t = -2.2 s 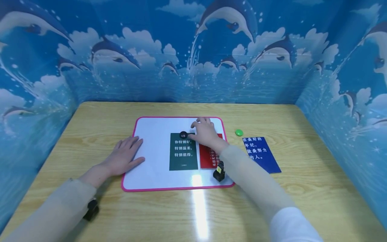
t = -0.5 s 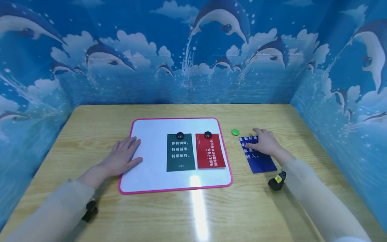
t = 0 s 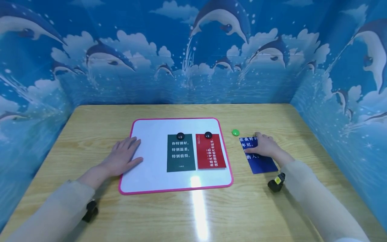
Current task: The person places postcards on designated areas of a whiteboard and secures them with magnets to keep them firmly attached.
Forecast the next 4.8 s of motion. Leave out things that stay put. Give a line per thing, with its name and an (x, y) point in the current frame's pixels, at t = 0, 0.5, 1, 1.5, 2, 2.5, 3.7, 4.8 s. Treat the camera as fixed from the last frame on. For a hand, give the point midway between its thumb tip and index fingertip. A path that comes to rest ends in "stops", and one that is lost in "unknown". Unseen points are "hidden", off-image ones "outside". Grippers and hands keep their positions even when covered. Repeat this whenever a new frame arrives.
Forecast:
blue postcard with white text: (258, 155) (258, 155) (258, 154) (258, 154) (258, 153) (257, 153) (257, 149) (254, 145)
right hand: (250, 142) (250, 141) (253, 141) (254, 143) (255, 142) (257, 140) (266, 138) (262, 130)

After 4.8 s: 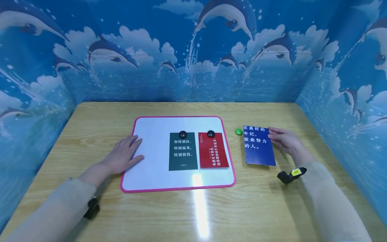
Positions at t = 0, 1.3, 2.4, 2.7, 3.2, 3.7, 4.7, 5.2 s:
blue postcard with white text: (259, 145) (224, 138) (187, 140) (178, 140) (165, 144) (160, 146) (159, 149) (157, 150)
right hand: (266, 130) (236, 122) (199, 122) (191, 123) (176, 126) (171, 128) (170, 125) (173, 123)

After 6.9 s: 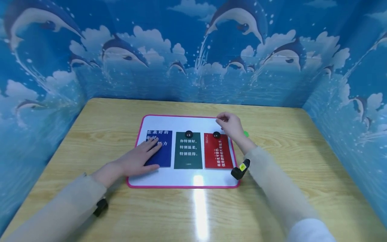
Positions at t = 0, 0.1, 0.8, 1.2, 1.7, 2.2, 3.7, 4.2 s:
green round magnet: (246, 134) (246, 134) (246, 134) (246, 134) (244, 133) (241, 128) (167, 127) hidden
right hand: (216, 119) (220, 118) (244, 129) (248, 132) (244, 134) (240, 128) (165, 128) unknown

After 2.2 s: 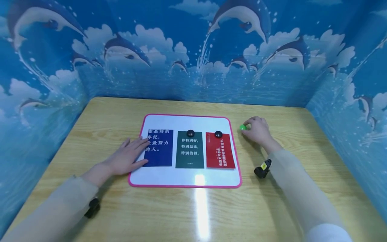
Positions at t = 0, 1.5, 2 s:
green round magnet: (243, 128) (168, 127) hidden
right hand: (242, 128) (167, 128) unknown

